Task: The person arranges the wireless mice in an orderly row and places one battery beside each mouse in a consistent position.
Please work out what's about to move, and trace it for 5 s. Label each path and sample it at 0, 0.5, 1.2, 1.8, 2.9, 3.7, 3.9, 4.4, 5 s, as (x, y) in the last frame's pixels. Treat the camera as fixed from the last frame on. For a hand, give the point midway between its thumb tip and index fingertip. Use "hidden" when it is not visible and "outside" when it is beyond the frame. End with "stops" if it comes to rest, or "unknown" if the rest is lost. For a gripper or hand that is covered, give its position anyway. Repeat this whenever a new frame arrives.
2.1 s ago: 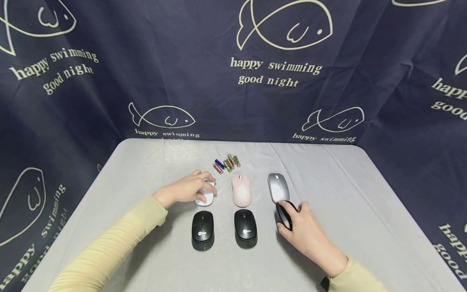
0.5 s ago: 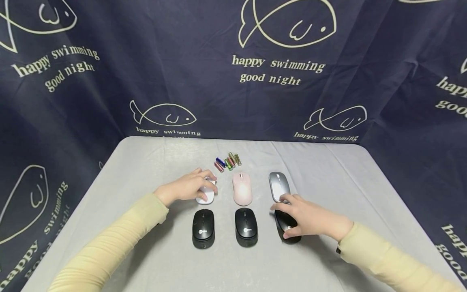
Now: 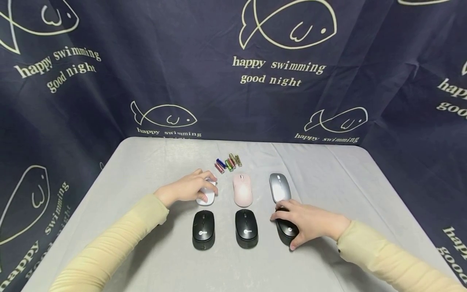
left hand: (216, 199) (216, 199) (216, 200) (216, 200) (220, 183) (225, 169) stops
right hand: (286, 236) (284, 236) (276, 196) stops

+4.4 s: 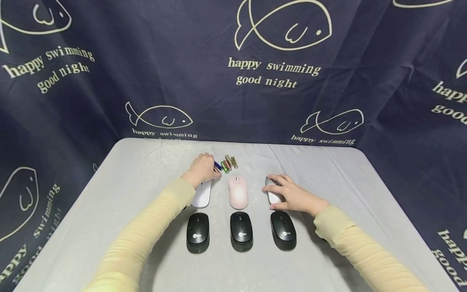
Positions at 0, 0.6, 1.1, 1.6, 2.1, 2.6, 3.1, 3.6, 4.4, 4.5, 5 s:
red and black battery: (216, 170) (216, 169) (211, 165) (202, 167) (191, 175) (186, 183) (185, 187) stops
left hand: (220, 169) (219, 169) (216, 166) (208, 168) (196, 178) (190, 185) (189, 190) (192, 189) (194, 182) (196, 179) (204, 169)

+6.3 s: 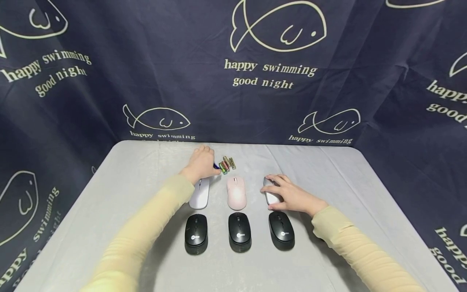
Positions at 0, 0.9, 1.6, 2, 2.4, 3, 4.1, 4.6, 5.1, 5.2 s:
blue battery: (216, 166) (217, 167) (217, 167) (216, 165) (217, 165) (218, 170) (219, 187) stops
left hand: (220, 164) (221, 168) (220, 167) (220, 165) (222, 166) (224, 171) (224, 189) stops

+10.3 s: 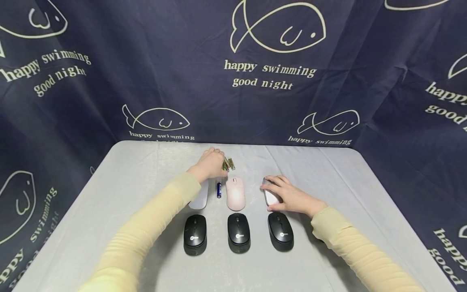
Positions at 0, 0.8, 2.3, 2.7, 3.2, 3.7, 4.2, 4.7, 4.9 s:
green battery: (224, 166) (239, 172) (257, 193) stops
left hand: (229, 166) (243, 173) (262, 191) (264, 193) (264, 194) (263, 190) (258, 180) (251, 169) (246, 166)

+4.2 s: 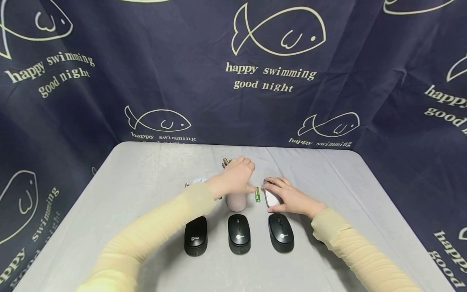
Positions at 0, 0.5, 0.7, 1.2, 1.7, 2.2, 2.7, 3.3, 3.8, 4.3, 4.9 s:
left hand: (258, 181) (252, 170) (247, 167) (238, 163) (232, 162) (231, 165) (231, 168) stops

